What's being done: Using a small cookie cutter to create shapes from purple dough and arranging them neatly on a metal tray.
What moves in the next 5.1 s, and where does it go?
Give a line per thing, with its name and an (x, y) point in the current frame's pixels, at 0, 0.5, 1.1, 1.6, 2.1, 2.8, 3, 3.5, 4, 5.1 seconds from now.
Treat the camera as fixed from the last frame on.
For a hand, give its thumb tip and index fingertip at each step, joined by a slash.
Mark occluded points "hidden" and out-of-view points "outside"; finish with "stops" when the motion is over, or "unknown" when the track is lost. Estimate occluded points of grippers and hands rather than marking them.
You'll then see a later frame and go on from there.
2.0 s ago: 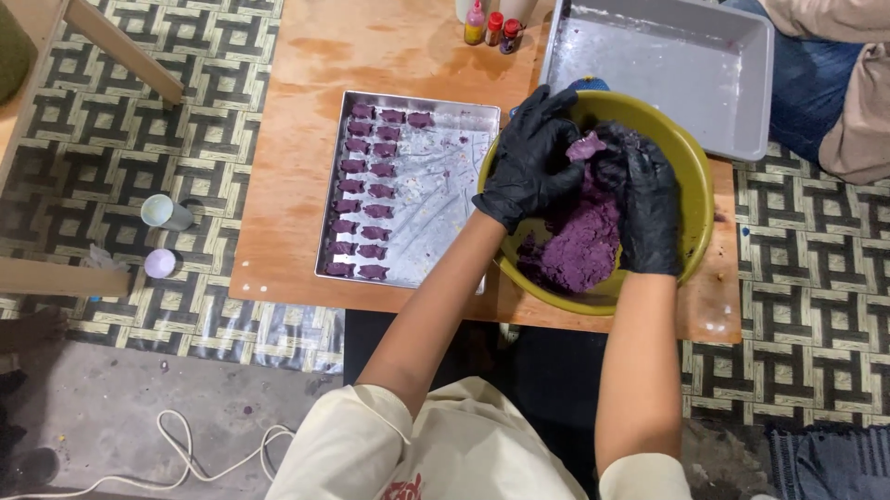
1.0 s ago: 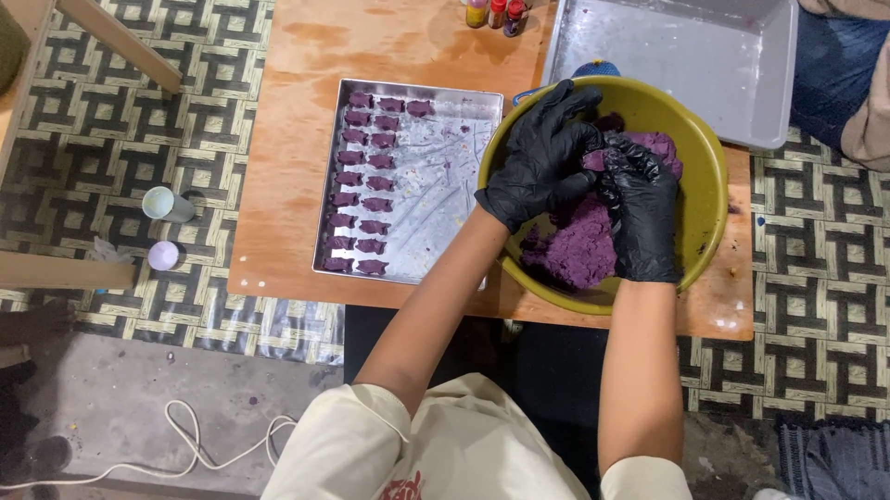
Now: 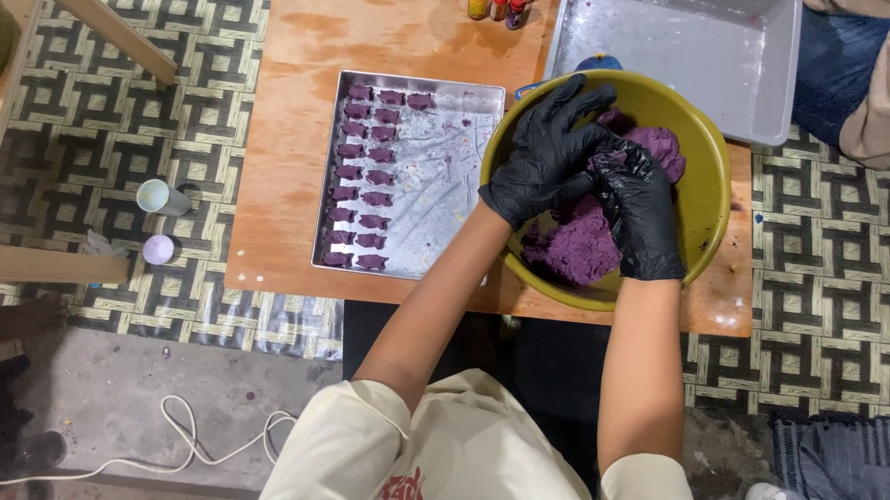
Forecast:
small metal cookie cutter: (602, 161) (599, 151) (601, 153) (601, 148) (602, 143) (599, 149) (601, 150) (598, 147) (592, 137) (644, 124)
shaped purple dough cookie: (602, 161) (599, 151) (601, 153) (601, 148) (602, 143) (599, 149) (601, 150) (598, 147) (592, 137) (644, 123)
left hand: (608, 170)/(620, 121) (600, 162)/(604, 130) (602, 162)/(607, 129) (599, 158)/(602, 124) (599, 156)/(596, 119) (600, 162)/(606, 128) (599, 163)/(606, 128) (598, 155)/(595, 121) (592, 150)/(589, 115) (575, 136)/(597, 102)
right hand: (592, 155)/(592, 133) (617, 140)/(611, 127) (617, 143)/(612, 127) (624, 147)/(614, 133) (627, 148)/(615, 137) (609, 154)/(603, 139) (627, 152)/(624, 138) (618, 147)/(611, 126) (600, 152)/(615, 113) (636, 130)/(665, 110)

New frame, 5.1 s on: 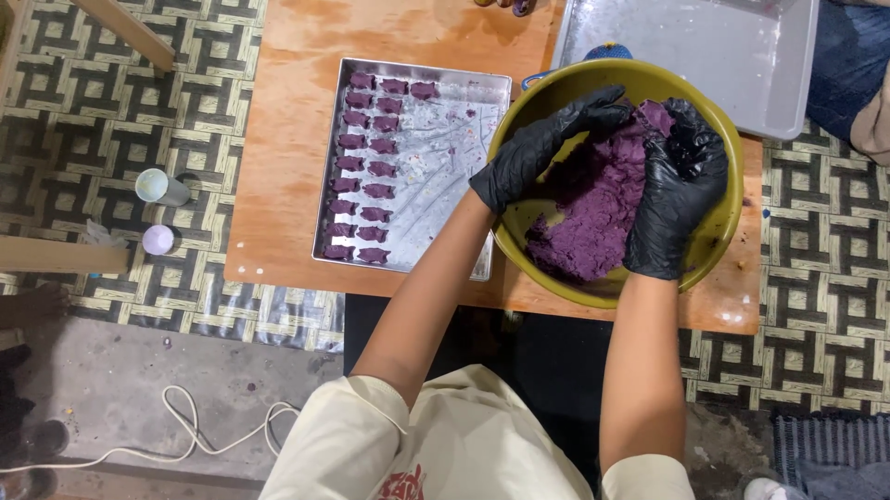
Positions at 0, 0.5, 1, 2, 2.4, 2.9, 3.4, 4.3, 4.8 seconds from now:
small metal cookie cutter: (655, 119) (649, 118) (650, 116) (660, 114) (656, 114) (645, 118) (619, 126) (611, 131) (474, 157)
shaped purple dough cookie: (655, 118) (649, 117) (650, 114) (660, 111) (656, 113) (645, 117) (619, 126) (611, 131) (474, 157)
left hand: (583, 131)/(606, 96) (585, 137)/(609, 99) (484, 140)/(504, 106) (495, 171)/(513, 138) (607, 146)/(626, 109) (605, 137)/(614, 91) (603, 129)/(607, 95) (593, 132)/(602, 86) (460, 166)/(465, 134)
right hand: (647, 125)/(678, 105) (628, 125)/(669, 113) (626, 126)/(674, 110) (637, 113)/(678, 107) (643, 116)/(678, 106) (631, 120)/(665, 108) (608, 139)/(649, 117) (606, 144)/(642, 100) (479, 180)/(487, 154)

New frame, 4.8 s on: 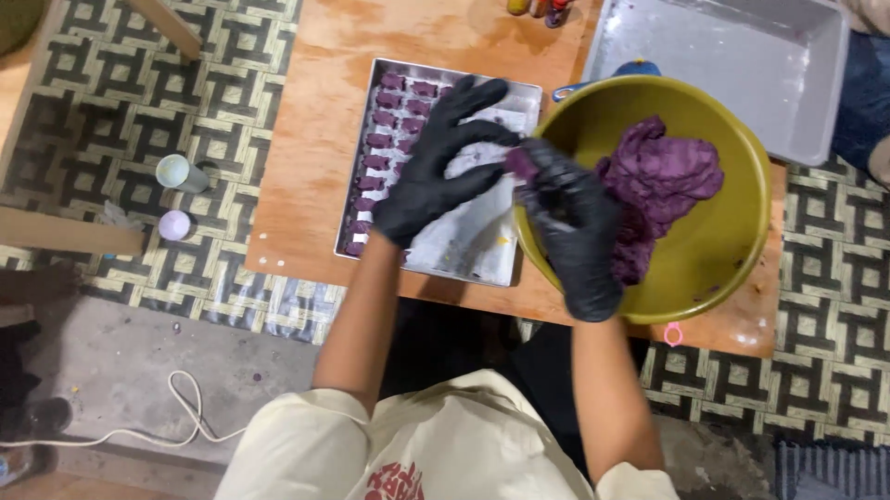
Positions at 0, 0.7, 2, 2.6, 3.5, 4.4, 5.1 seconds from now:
small metal cookie cutter: (520, 162) (430, 111) (434, 105) (439, 108) (445, 107) (450, 108) (453, 109)
shaped purple dough cookie: (520, 162) (433, 113) hidden (445, 112) (448, 110) (453, 110) (456, 111)
left hand: (507, 170)/(516, 139) (434, 122)/(428, 101) (437, 114)/(432, 87) (436, 116)/(430, 96) (449, 121)/(443, 106) (451, 119)/(453, 100) (456, 120)/(457, 102)
right hand: (523, 185)/(534, 160) (438, 120)/(432, 97) (438, 110)/(436, 94) (456, 117)/(447, 101) (451, 108)/(448, 89) (459, 124)/(457, 103) (462, 128)/(458, 107)

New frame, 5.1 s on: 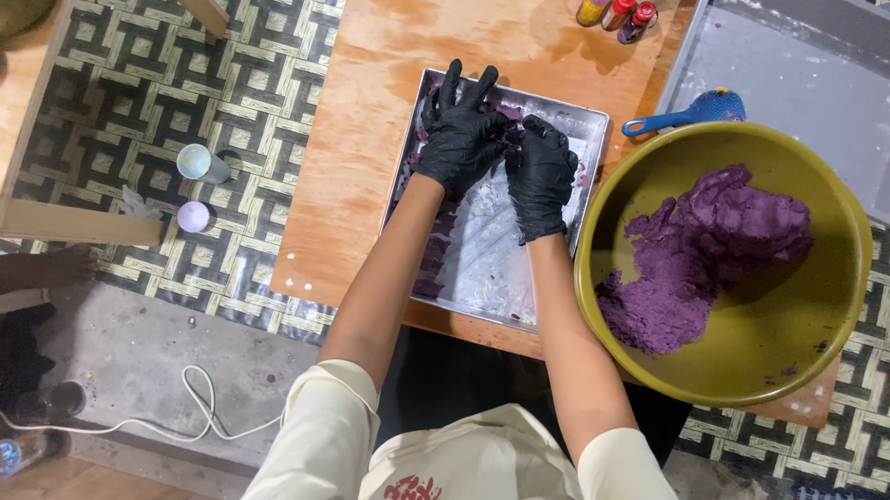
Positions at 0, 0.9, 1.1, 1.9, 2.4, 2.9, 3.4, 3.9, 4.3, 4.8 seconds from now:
small metal cookie cutter: (509, 135) (506, 134) (506, 136) (354, 146) hidden hidden hidden (565, 352) stops
left hand: (508, 143)/(511, 124) (506, 146)/(514, 115) (508, 148)/(517, 111) (373, 148)/(353, 124) (516, 262)/(518, 240) (540, 316)/(538, 259) (613, 359)/(616, 329) (687, 407)/(689, 398) (698, 425)/(687, 407) (696, 463)/(669, 446)
right hand: (515, 154)/(513, 131) (533, 159)/(525, 120) (533, 158)/(532, 122) (489, 177)/(495, 149) (623, 281)/(626, 196) (860, 363)/(807, 266) outside/(860, 273) outside outside outside

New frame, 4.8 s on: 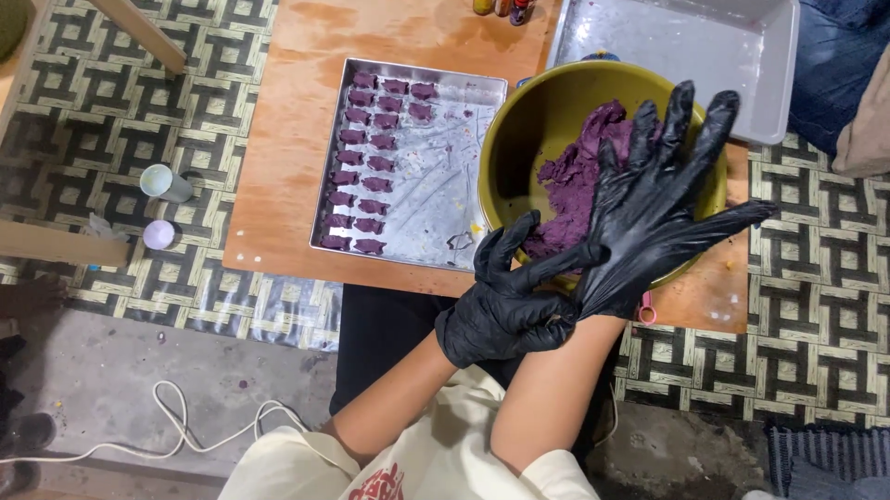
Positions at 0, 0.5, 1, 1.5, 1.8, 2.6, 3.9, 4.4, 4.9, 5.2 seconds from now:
left hand: (571, 313)/(556, 313) (564, 208)/(563, 187) (572, 211)/(578, 195) (575, 202)/(571, 194) (569, 208)/(565, 201) (558, 191)/(550, 178) (562, 195)/(561, 174) (566, 210)/(563, 180) (583, 225)/(579, 206) (553, 193)/(539, 186)
right hand: (757, 202)/(733, 105) (651, 252)/(620, 133) (669, 226)/(634, 147) (646, 217)/(621, 156) (627, 213)/(607, 156) (669, 253)/(616, 150) (570, 207)/(562, 152) (684, 260)/(638, 155) (694, 272)/(647, 158) (708, 277)/(662, 156)

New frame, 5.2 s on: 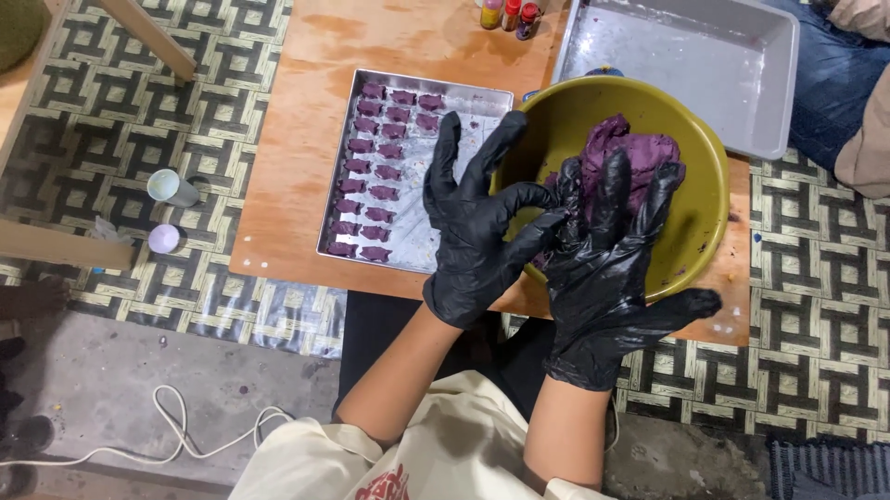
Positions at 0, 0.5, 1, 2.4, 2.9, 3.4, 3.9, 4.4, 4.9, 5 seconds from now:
small lump of purple dough: hidden hidden hidden (532, 206) (537, 212) (531, 221) (533, 224) (535, 224) hidden hidden
left hand: (559, 208)/(545, 202) (553, 208)/(550, 199) (530, 269)/(529, 239) (527, 272)/(525, 245) stops
right hand: (712, 294)/(665, 175) (701, 298)/(661, 172) (572, 255)/(572, 217) (543, 214)/(541, 198) (541, 223)/(541, 190) (538, 237)/(534, 208) (541, 221)/(538, 210) (538, 234)/(531, 202) (539, 250)/(533, 235) (544, 245)/(539, 230)

